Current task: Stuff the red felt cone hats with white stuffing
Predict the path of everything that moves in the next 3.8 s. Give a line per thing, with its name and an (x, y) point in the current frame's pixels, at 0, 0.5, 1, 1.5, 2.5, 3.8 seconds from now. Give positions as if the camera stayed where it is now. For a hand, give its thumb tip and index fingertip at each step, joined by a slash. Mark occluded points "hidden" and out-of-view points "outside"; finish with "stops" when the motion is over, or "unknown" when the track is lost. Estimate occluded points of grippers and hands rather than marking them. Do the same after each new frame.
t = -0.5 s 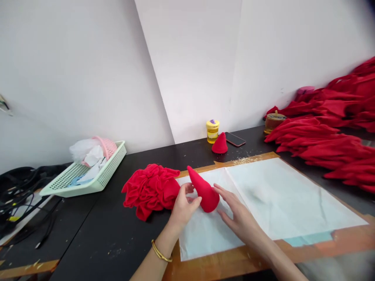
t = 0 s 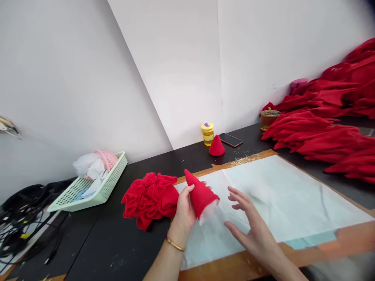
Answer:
stuffed red felt cone hat: (201, 196) (199, 209) (212, 220) (210, 218) (193, 210) (207, 207)
left hand: (195, 184)/(201, 182) (203, 206)/(202, 198) (211, 212)/(207, 202) (211, 209)/(205, 200) unknown
right hand: (226, 218)/(227, 195) (216, 229)/(211, 216) (223, 212)/(218, 216) (223, 210)/(220, 214) (210, 230)/(214, 239) (212, 213)/(208, 199)

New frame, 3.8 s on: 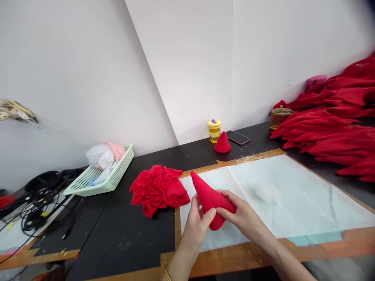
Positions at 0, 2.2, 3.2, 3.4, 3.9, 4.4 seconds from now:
flat red felt cone hat: (176, 192) (172, 194) (231, 194) (242, 207) (245, 208) (235, 194)
wad of white stuffing: (265, 191) (265, 191) (253, 188) (254, 200) (272, 206) hidden
left hand: (214, 205)/(206, 190) (132, 271)/(137, 256) (226, 199)/(228, 198) (248, 223)/(248, 221) (239, 211)/(242, 217) (243, 207)/(248, 211)
right hand: (216, 205)/(212, 192) (175, 185)/(176, 189) (260, 193)/(252, 193) (256, 203)/(252, 202) (273, 208)/(266, 203) (246, 213)/(245, 217)

